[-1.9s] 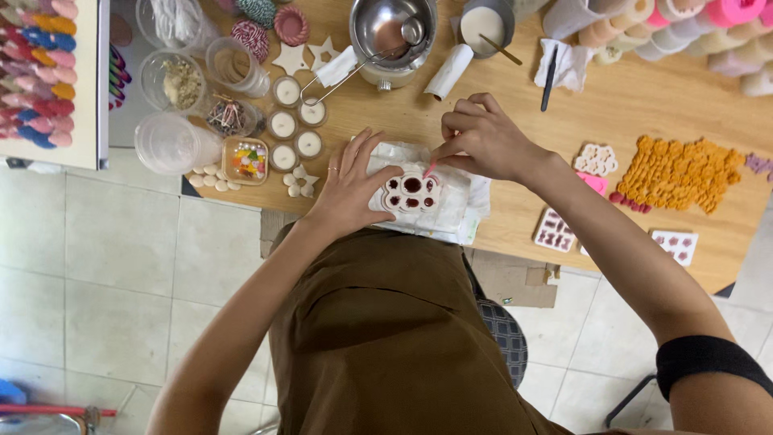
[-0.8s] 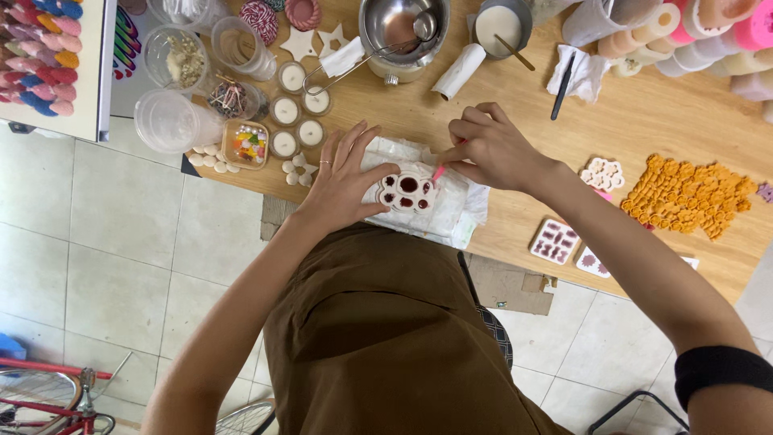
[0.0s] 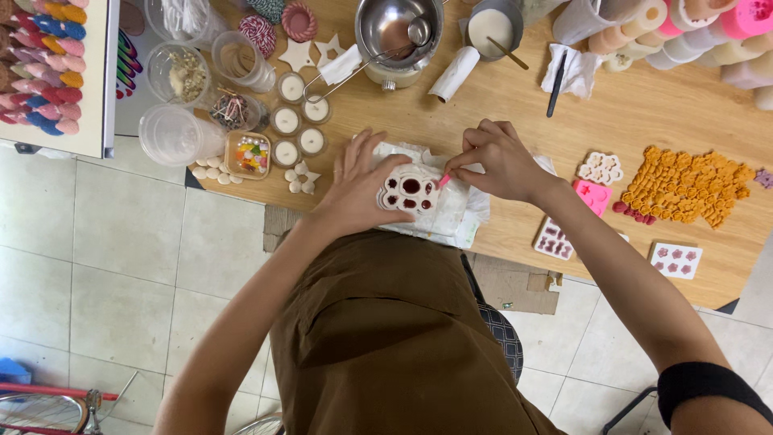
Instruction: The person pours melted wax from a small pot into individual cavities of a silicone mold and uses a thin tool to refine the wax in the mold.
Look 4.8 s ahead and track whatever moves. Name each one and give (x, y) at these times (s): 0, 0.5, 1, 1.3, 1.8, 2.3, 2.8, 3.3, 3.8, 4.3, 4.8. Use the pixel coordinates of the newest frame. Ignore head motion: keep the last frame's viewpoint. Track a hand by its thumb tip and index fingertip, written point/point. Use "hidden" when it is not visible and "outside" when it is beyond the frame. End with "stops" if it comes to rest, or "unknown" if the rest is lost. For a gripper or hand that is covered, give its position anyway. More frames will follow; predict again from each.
thin pink tool: (447, 178) (454, 176) (455, 181) (457, 183) (457, 185) (454, 183) (451, 184) (451, 180) (463, 178) (488, 191) (494, 204)
left hand: (408, 219)/(409, 164) (433, 204)/(435, 176) (429, 201)/(433, 177) (430, 199)/(432, 181) (434, 190)/(431, 184) (442, 170)/(432, 178) (431, 164)/(425, 180) (425, 175)/(425, 174) (427, 166)/(422, 170) (402, 17)/(400, 10) (400, 132)/(403, 109)
right hand: (459, 177)/(449, 174) (455, 179)/(454, 171) (458, 182)/(460, 178) (455, 183)/(461, 186) (452, 189)/(456, 186) (451, 186)/(450, 186) (451, 187)/(455, 183) (444, 182)/(450, 182) (463, 180)/(465, 178) (489, 195)/(490, 194) (494, 210)/(500, 203)

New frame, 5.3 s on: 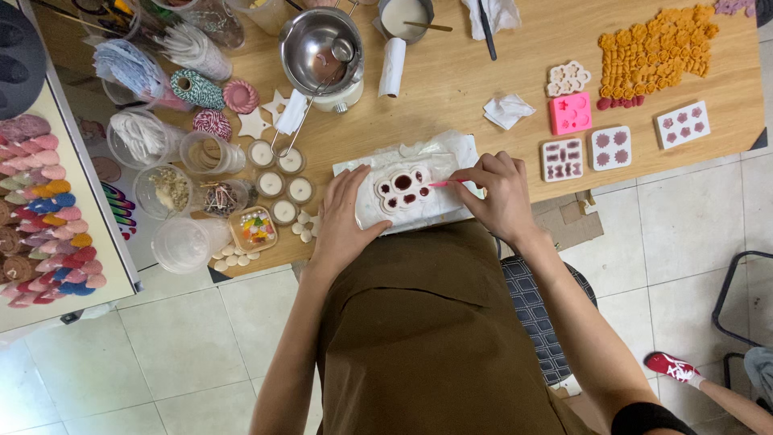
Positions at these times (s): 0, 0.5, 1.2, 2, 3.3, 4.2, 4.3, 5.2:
thin pink tool: (448, 182) (449, 183) (447, 183) (394, 88) (370, 54) (354, 62) (348, 61) (342, 54)
left hand: (389, 227)/(366, 170) (389, 221)/(375, 172) (390, 218)/(379, 175) (389, 218)/(374, 177) (382, 222)/(371, 181) (291, 113)/(293, 108) (294, 113)/(297, 111) (298, 117)/(301, 116)
right hand: (454, 185)/(455, 179) (453, 185)/(454, 177) (454, 187)/(455, 178) (394, 87)/(395, 88) (374, 55)/(370, 45) (358, 61)/(358, 60) (349, 64)/(351, 57) (347, 58)/(345, 50)

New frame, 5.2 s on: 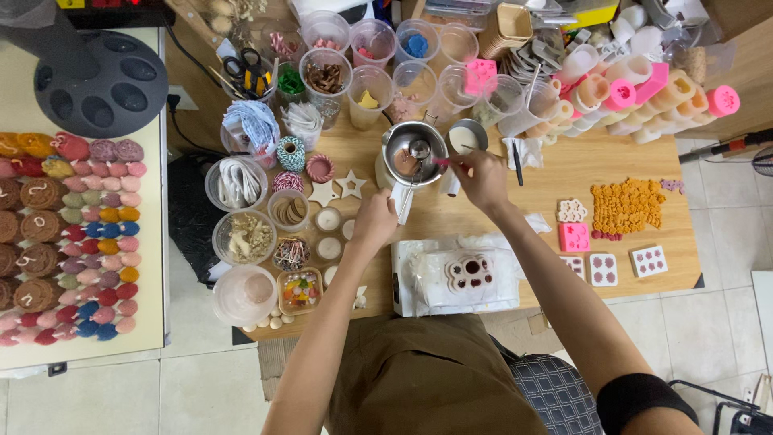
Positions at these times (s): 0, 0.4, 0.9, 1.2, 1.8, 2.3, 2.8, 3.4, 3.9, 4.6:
thin pink tool: (448, 161) (440, 166) (466, 171) (509, 180) (536, 269) (522, 267) (518, 270) (518, 268) (517, 267) (525, 269)
steel melting pot with wrapped handle: (414, 153) (414, 152) (418, 151) (419, 150) (439, 151) stops
left hand: (393, 199)/(391, 198) (393, 201)/(393, 196) (395, 202)/(396, 196) (398, 198)/(391, 192) (469, 293)/(464, 243) (465, 289)/(464, 245) (464, 290)/(461, 245) (464, 289)/(462, 245) (463, 288)/(459, 244) (462, 288)/(464, 252)
right hand: (452, 164)/(451, 159) (455, 176)/(439, 163) (479, 181)/(466, 170) (516, 187)/(513, 179) (543, 276)/(541, 269) (527, 273)/(526, 267) (524, 275)/(523, 270) (523, 272)/(524, 267) (523, 271)/(523, 267) (533, 275)/(533, 269)

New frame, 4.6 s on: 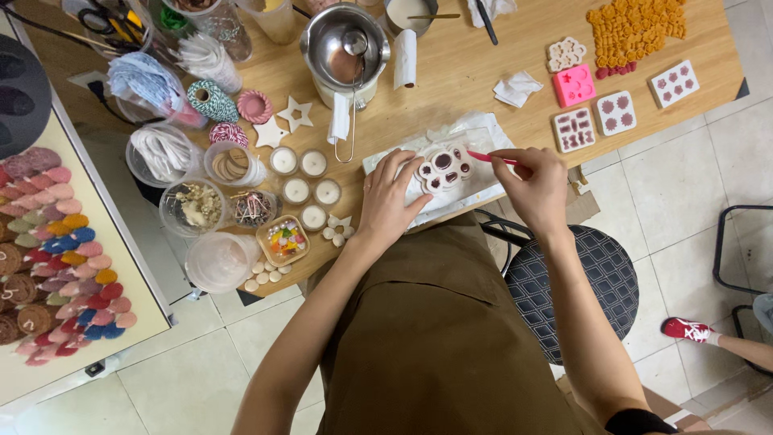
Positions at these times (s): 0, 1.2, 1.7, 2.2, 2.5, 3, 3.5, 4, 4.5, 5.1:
thin pink tool: (489, 158) (460, 181) (461, 180) (459, 180) (460, 181) (459, 182) (460, 183) (465, 192) (456, 135) (386, 52)
right hand: (499, 162)/(499, 155) (465, 183)/(468, 179) (467, 182)/(468, 179) (466, 183)/(468, 179) (466, 182)/(468, 179) (466, 183)/(469, 179) (465, 186)/(468, 182) (470, 194)/(473, 188) (466, 140)/(461, 136) (397, 58)/(385, 49)

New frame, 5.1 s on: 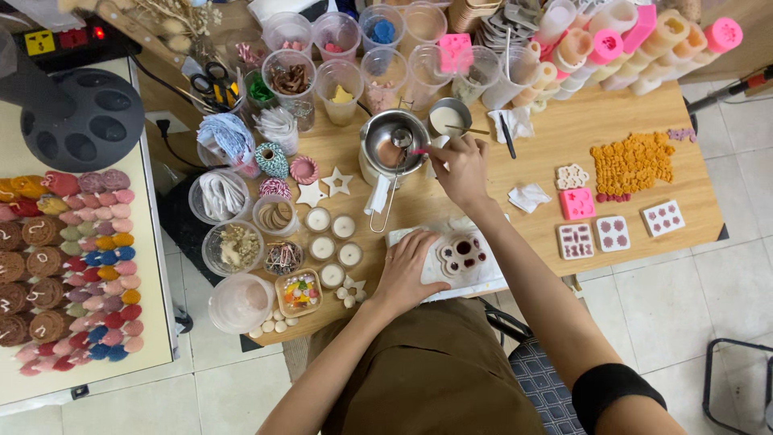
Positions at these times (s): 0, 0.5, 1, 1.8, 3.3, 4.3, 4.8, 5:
thin pink tool: (425, 151) (431, 155) (452, 156) (507, 252) (524, 256) (538, 192) (514, 135) (514, 135)
left hand: (447, 289)/(435, 235) (448, 289)/(437, 233) (454, 289)/(436, 232) (458, 280)/(442, 245) (456, 300)/(437, 250) (463, 288)/(437, 245) (459, 271)/(428, 239) (456, 266)/(428, 236)
right hand: (433, 156)/(425, 148) (443, 160)/(435, 154) (462, 162)/(453, 155) (511, 255)/(510, 246) (533, 266)/(522, 261) (529, 199)/(546, 181) (526, 152)/(528, 143) (529, 189)/(528, 176)

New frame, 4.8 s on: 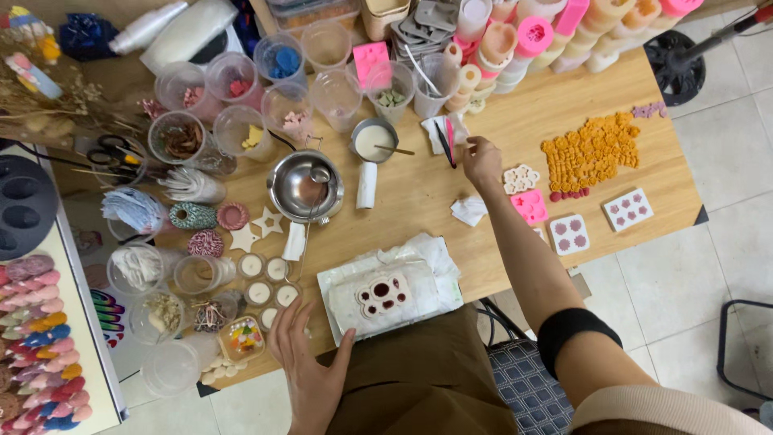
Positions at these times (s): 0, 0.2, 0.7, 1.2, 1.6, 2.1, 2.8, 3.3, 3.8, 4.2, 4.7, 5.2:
white scalloped silicone mold with dark red wax: (382, 296) (382, 296) (382, 296) (382, 296) (372, 306) (383, 298) (381, 291) (382, 288) (382, 289) (386, 284) (385, 282) (388, 277)
small crumpled white tissue: (469, 210) (469, 210) (450, 219) stops
left hand: (351, 332)/(308, 307) (348, 327)/(310, 301) (346, 335)/(316, 304) (340, 342)/(312, 311) (336, 350)/(312, 315) (322, 366)/(298, 330) (323, 365)/(300, 327) (373, 315)/(353, 268) (372, 315)/(354, 262) (374, 311)/(355, 259) (374, 308)/(353, 257) (377, 307)/(351, 250)
right hand: (467, 149)/(470, 138) (471, 192)/(470, 177) (461, 205)/(465, 203) (452, 211)/(463, 182) (381, 334)/(352, 288) (388, 320)/(367, 281) (384, 318)/(367, 276) (384, 319)/(368, 275) (383, 319)/(369, 272) (385, 316)/(374, 268) (384, 311)/(376, 269) (390, 305)/(379, 262)

